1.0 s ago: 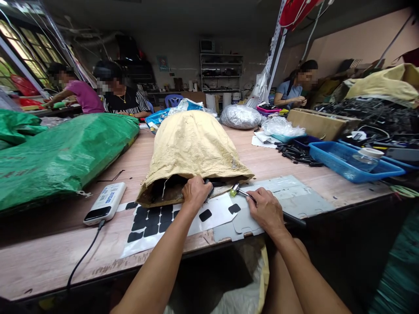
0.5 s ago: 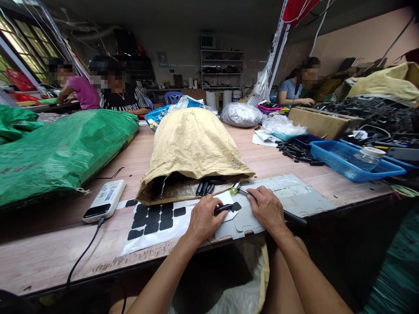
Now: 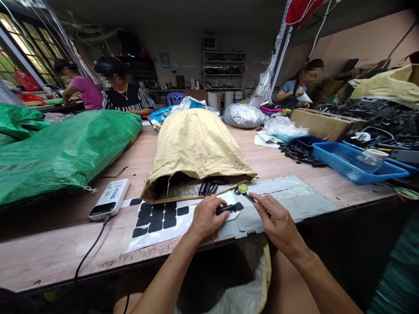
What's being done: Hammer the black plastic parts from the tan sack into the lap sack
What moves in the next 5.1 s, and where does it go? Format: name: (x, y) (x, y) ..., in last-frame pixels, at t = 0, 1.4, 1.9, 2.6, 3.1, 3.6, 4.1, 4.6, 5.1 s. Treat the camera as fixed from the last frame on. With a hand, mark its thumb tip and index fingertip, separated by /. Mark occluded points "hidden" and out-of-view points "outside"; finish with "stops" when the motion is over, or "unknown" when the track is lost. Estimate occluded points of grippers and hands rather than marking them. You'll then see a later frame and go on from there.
small hammer with yellow-green head: (252, 201) (249, 192) (249, 193) (249, 193) (249, 193) (249, 192) (250, 190) (248, 208) (246, 210)
black plastic part: (227, 208) (226, 211) (251, 287) hidden hidden hidden hidden hidden hidden
black plastic part: (202, 188) (202, 188) (202, 188) (202, 188) (202, 185) (209, 194) (230, 208) stops
left hand: (227, 212)/(227, 207) (226, 215)/(227, 210) (248, 285)/(252, 281) (226, 290)/(229, 275) (207, 188)/(208, 191) (212, 198)/(211, 196) (227, 213)/(227, 208) stops
right hand: (258, 203)/(249, 192) (251, 194)/(246, 189) (251, 194)/(247, 190) (252, 194)/(247, 190) (251, 194)/(247, 190) (251, 194)/(247, 190) (253, 191)/(248, 187) (254, 213)/(243, 200) (251, 217)/(239, 203)

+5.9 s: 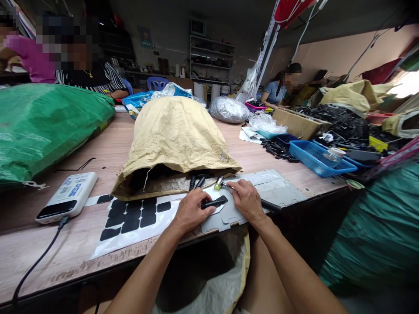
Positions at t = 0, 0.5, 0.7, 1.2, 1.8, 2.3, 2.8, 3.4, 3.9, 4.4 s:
small hammer with yellow-green head: (229, 188) (230, 187) (229, 188) (230, 188) (229, 188) (236, 189) (231, 207) (231, 193) (231, 189) (231, 188)
black plastic part: (213, 202) (233, 247) (216, 267) hidden hidden hidden hidden hidden hidden hidden
black plastic part: (200, 183) (200, 183) (200, 183) (200, 183) (209, 197) (214, 203) (209, 204) (210, 204) (213, 216) hidden
left hand: (212, 208)/(212, 204) (228, 251)/(228, 249) (214, 276)/(214, 270) (223, 279)/(222, 276) (208, 199)/(206, 197) (210, 208)/(210, 205) (210, 208)/(210, 204) (209, 209)/(209, 205) (217, 223)/(218, 217) (196, 285)/(201, 271)
right hand: (233, 189)/(227, 184) (232, 190)/(228, 184) (233, 190)/(228, 184) (233, 190)/(228, 184) (233, 190)/(228, 185) (240, 194)/(232, 184) (237, 209)/(226, 198) (235, 196)/(228, 186) (235, 191)/(230, 185) (235, 191)/(230, 185)

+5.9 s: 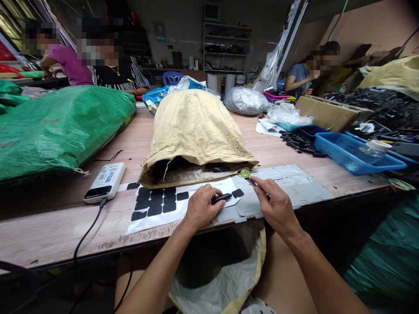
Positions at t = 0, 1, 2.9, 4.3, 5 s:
small hammer with yellow-green head: (255, 184) (250, 186) (252, 182) (253, 192) (247, 189)
left hand: (223, 201)/(222, 197) (220, 202)/(221, 198) (224, 188)/(222, 187) (228, 198)/(229, 195) (226, 200)/(228, 195)
right hand: (257, 188)/(250, 177) (254, 190)/(246, 181) (258, 185)/(253, 179) (257, 198)/(247, 185) (251, 194)/(243, 183)

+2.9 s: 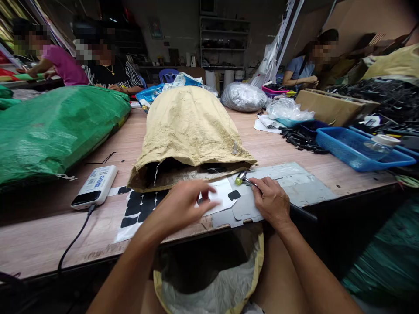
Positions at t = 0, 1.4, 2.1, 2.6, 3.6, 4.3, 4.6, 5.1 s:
small hammer with yellow-green head: (250, 183) (249, 195) (243, 193) (248, 183) stops
black plastic part: hidden hidden hidden hidden hidden hidden (212, 173) (220, 196)
left hand: (218, 192)/(216, 190) (224, 201)/(226, 198) (221, 203)/(224, 197) (222, 206)/(224, 198) (202, 257)/(206, 247) (209, 168)/(210, 168) (210, 178)/(209, 175) (219, 200)/(220, 195)
right hand: (256, 187)/(251, 180) (253, 203)/(243, 189) (248, 197)/(239, 185) (252, 187)/(247, 180) stops

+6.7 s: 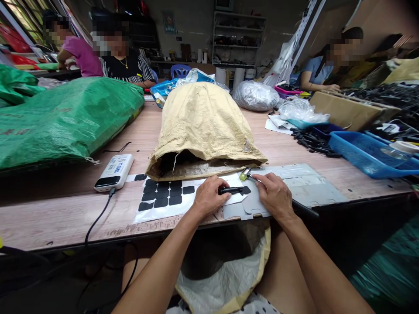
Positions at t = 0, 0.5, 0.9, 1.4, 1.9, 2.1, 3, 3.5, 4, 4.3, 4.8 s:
small hammer with yellow-green head: (255, 180) (255, 180) (255, 179) (255, 179) (254, 180) (255, 180) (257, 188) (257, 187) (250, 195) (242, 196) (253, 181)
black plastic part: (231, 189) (254, 271) hidden hidden hidden hidden hidden hidden hidden hidden hidden
left hand: (227, 194)/(228, 189) (249, 267)/(252, 262) (202, 260)/(208, 251) (226, 169)/(226, 170) (234, 157)/(232, 155) (231, 160)/(228, 158) (228, 193)/(229, 188) (225, 195)/(227, 189) stops
right hand: (259, 182)/(253, 176) (258, 182)/(254, 176) (258, 182)/(254, 176) (259, 182)/(254, 175) (258, 182)/(254, 176) (258, 182)/(254, 176) (260, 190)/(251, 178) (259, 192)/(251, 179) (255, 197)/(245, 185) (247, 198)/(237, 186) (257, 184)/(252, 178)

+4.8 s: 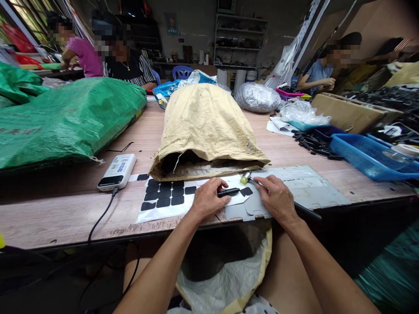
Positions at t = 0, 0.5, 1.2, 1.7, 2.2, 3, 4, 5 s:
small hammer with yellow-green head: (256, 182) (257, 181) (257, 181) (258, 182) (257, 181) (257, 191) (252, 186) (254, 186)
black plastic part: (228, 192) (250, 229) hidden hidden hidden hidden hidden hidden
black plastic part: hidden hidden hidden (233, 161) (230, 191) (230, 192) (230, 193) (248, 271)
left hand: (228, 197)/(228, 189) (247, 233)/(248, 231) (244, 228)/(244, 229) (232, 164)/(232, 162) (231, 195)/(233, 191) (231, 196)/(232, 192) (231, 198)/(231, 192) (242, 275)/(249, 264)
right hand: (260, 184)/(255, 179) (259, 185)/(256, 179) (259, 185)/(256, 179) (259, 184)/(257, 179) (260, 184)/(256, 178) (258, 196)/(249, 183) (257, 189)/(251, 181) (256, 189)/(253, 181)

